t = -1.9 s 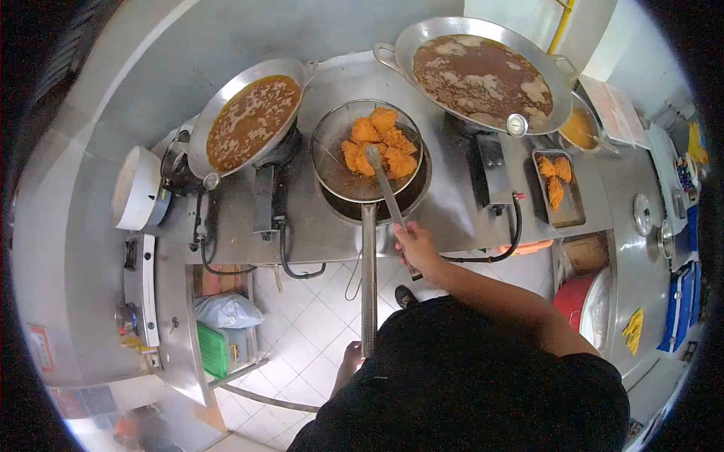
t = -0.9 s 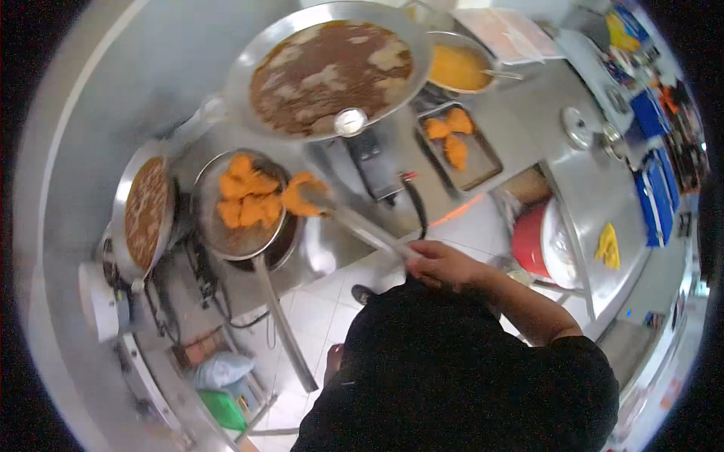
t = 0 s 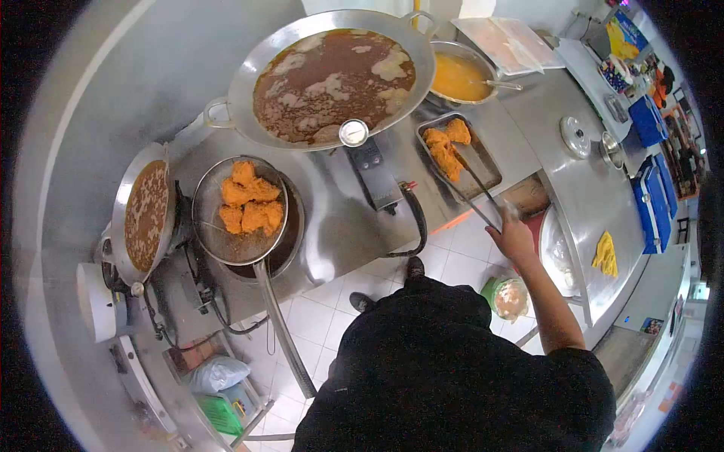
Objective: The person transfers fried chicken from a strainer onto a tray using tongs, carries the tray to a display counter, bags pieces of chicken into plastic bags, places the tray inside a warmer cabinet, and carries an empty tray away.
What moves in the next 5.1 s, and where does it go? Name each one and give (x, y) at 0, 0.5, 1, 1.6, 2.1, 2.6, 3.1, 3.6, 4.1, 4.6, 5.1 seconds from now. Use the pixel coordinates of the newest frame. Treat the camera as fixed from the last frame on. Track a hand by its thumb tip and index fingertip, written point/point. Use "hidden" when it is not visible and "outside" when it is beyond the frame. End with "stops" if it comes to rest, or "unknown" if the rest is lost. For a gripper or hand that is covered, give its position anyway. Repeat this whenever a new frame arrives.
metal tongs: (476, 194) (468, 198) (373, 241) (278, 237) (251, 242) (264, 251) (278, 243) (389, 226) (490, 187) (346, 242) (255, 267)
curved fried chicken piece: (442, 154) (449, 155) (420, 169) hidden hidden hidden hidden hidden hidden hidden hidden
tapered fried chicken piece: (253, 218) (253, 218) (253, 218) (253, 218) (253, 218) (245, 239) (243, 242) (319, 201) (459, 153) (428, 161) hidden
chunky fried chicken piece: (271, 216) (271, 216) (271, 216) (270, 212) (250, 216) stops
left hand: (342, 355)/(341, 352) (333, 355)/(331, 353) (339, 359)/(339, 358) (337, 366)/(337, 366) (330, 366)/(330, 365) (329, 371)/(329, 369) (339, 369)/(340, 366) (341, 362)/(342, 360) (340, 348)/(337, 349) (339, 364)/(339, 364) (326, 374)/(326, 372)
right hand: (491, 227)/(503, 212) (476, 226)/(485, 219) (420, 279)/(418, 276) (307, 257)/(328, 231) (291, 271)/(302, 241) (293, 249)/(315, 230) (298, 242)/(306, 249) (421, 243)/(417, 248) (501, 199)/(502, 209) (401, 270)/(406, 266) (252, 260)/(276, 276)

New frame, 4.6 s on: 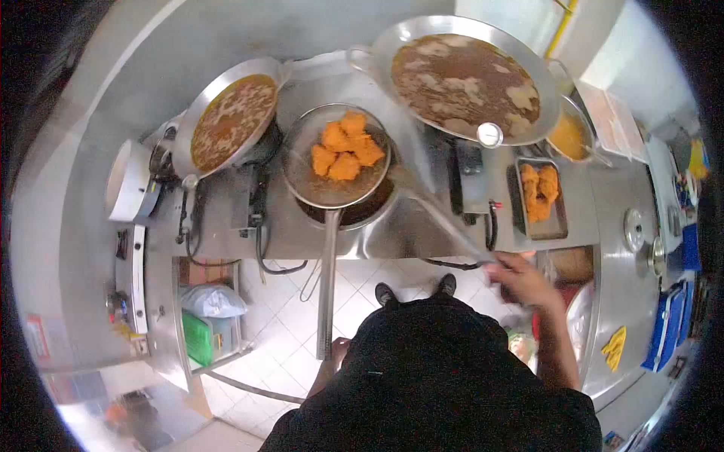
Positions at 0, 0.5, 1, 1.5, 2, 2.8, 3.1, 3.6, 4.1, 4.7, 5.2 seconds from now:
metal tongs: (450, 224) (362, 207) (366, 214) (518, 232) (562, 211) (352, 187) (341, 193) (474, 221) (563, 253) (511, 262) (392, 160)
chunky fried chicken piece: (344, 167) (344, 167) (347, 164) (509, 174) (548, 175) hidden hidden hidden hidden hidden hidden
triangular fried chicken piece: (322, 159) (322, 159) (322, 159) (322, 159) (322, 159) (320, 156) (318, 159) (438, 166) (557, 206) stops
left hand: (351, 342)/(350, 341) (334, 346)/(334, 343) (338, 346)/(340, 344) (356, 336)/(354, 334) (363, 320)/(358, 320) (338, 332)/(338, 328) (339, 351)/(340, 350) (352, 340)/(351, 339) (366, 324)/(363, 324) (357, 335)/(356, 335) (343, 337)/(345, 338)
right hand: (491, 268)/(489, 268) (366, 199)/(378, 225) (371, 232)/(377, 242) (516, 264)/(513, 274) (565, 211)/(557, 224) (358, 196)/(363, 213) (352, 205)/(357, 217) (491, 264)/(487, 275) (566, 267)/(553, 272) (522, 284)/(505, 289) (409, 184)/(435, 184)

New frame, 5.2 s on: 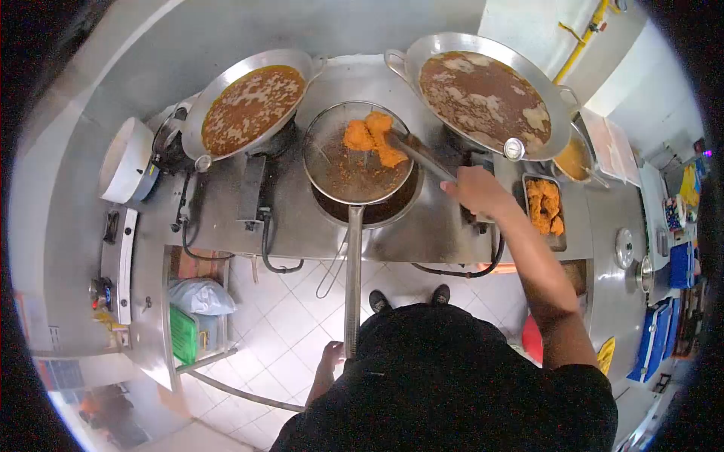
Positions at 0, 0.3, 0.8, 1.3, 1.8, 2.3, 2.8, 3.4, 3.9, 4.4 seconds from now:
metal tongs: (428, 162) (410, 181) (420, 204) (434, 215) (561, 274) (581, 271) (434, 188) (410, 172) (470, 223) (564, 273)
flat fried chicken piece: (390, 153) (374, 155) (361, 175) (377, 173) (548, 237) (543, 240) stops
wide fried chicken piece: (379, 124) (379, 124) (379, 124) (379, 124) (379, 124) (379, 124) (379, 124) (366, 128) (426, 158) (563, 222)
left hand: (344, 341)/(345, 342) (348, 349)/(346, 348) (352, 351)/(351, 349) (353, 353)/(352, 348) (365, 333)/(366, 328) (363, 338)/(364, 333) (357, 343)/(358, 341) (350, 351)/(349, 352) (357, 342)/(356, 340) (362, 337)/(361, 335)
right hand: (444, 186)/(465, 188) (432, 200)/(447, 191) (438, 204)/(445, 226) (448, 233)/(441, 245) (560, 294)/(551, 300) (585, 300)/(588, 301) (446, 207)/(448, 225) (424, 188)/(423, 194) (490, 258)/(483, 265) (564, 297)/(558, 303)

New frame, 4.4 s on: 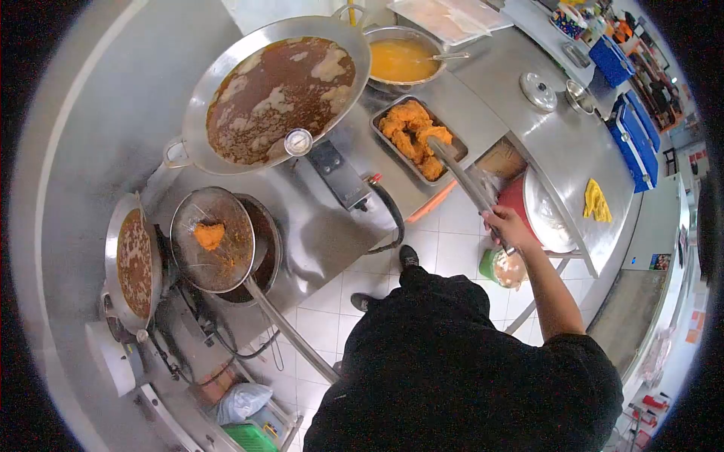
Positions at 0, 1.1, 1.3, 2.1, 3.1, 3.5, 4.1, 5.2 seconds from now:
metal tongs: (468, 190) (235, 233) (237, 240) (399, 212) (488, 182) (473, 197) (473, 221) (241, 246)
long-handled mesh strainer: (213, 242) (213, 242) (213, 242) (213, 242) (213, 242) (213, 242) (213, 242) (206, 263)
rounded fried chicken piece: (209, 235) (202, 237) (207, 254) (332, 195) (457, 135) (458, 141) (451, 145) hidden
left hand: (347, 360)/(347, 358) (352, 373)/(350, 371) (361, 376)/(361, 376) (292, 350)/(311, 333) (320, 354)/(332, 346) (315, 349)/(324, 342) (320, 347)/(328, 339) (267, 384)/(270, 370)
right hand: (485, 215)/(485, 223) (245, 246)/(261, 233) (238, 252)/(255, 245) (429, 233)/(429, 243) (502, 195)/(492, 204) (490, 206)/(474, 212) (495, 233)/(469, 247) (272, 287)/(263, 249)

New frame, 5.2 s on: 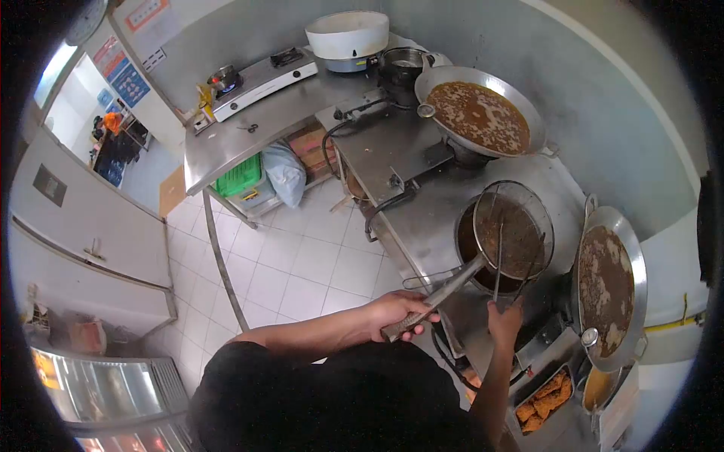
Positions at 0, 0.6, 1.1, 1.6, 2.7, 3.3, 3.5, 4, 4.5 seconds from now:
metal tongs: (515, 266) (520, 250) (513, 259) (528, 242) hidden (525, 270) (525, 270) hidden hidden
long-handled mesh strainer: (512, 232) (525, 224) (523, 243) (534, 226) (544, 218) (546, 214) (537, 210) stops
rectangular steel tray: (544, 400) (544, 400) (544, 400) (544, 400) (544, 400) (545, 406) (540, 396) (504, 423) outside
left hand: (429, 308)/(435, 307) (440, 290)/(447, 287) (476, 291)/(480, 304) (492, 264)/(499, 282) (454, 301)/(450, 303) (450, 313)/(446, 311) (443, 317)/(452, 324) (461, 381)/(463, 378) outside
right hand: (490, 304)/(520, 297) (506, 275)/(527, 274) (510, 289)/(522, 278) (526, 268)/(535, 270) (518, 441)/(519, 441) (528, 433)/(532, 427) (516, 426)/(519, 421) (473, 446)/(477, 444) outside

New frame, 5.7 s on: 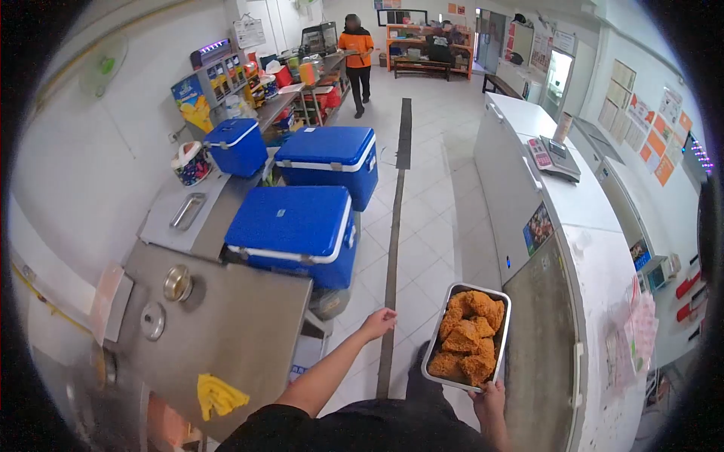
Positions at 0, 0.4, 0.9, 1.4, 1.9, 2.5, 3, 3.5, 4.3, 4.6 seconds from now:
rectangular steel tray: (467, 337) (465, 208) (442, 130) (424, 99) (396, 76) (395, 67) (379, 58) (367, 55) (341, 60) (336, 62)
left hand: (396, 320)/(397, 316) (387, 253)/(386, 253) (404, 174)/(389, 177) (386, 152)/(373, 157) (376, 135)/(363, 142) (368, 66)/(360, 65) (366, 94)/(359, 96) (350, 66)/(346, 66) (337, 65)/(337, 66) (334, 63)/(334, 65)
right hand: (485, 381)/(485, 373) (492, 233)/(489, 227) (462, 139)/(461, 139) (441, 101)/(440, 102) (410, 77)/(409, 76) (405, 67)/(404, 68) (387, 57)/(386, 58) (374, 53)/(373, 54) (348, 56)/(346, 58) (343, 58)/(341, 60)

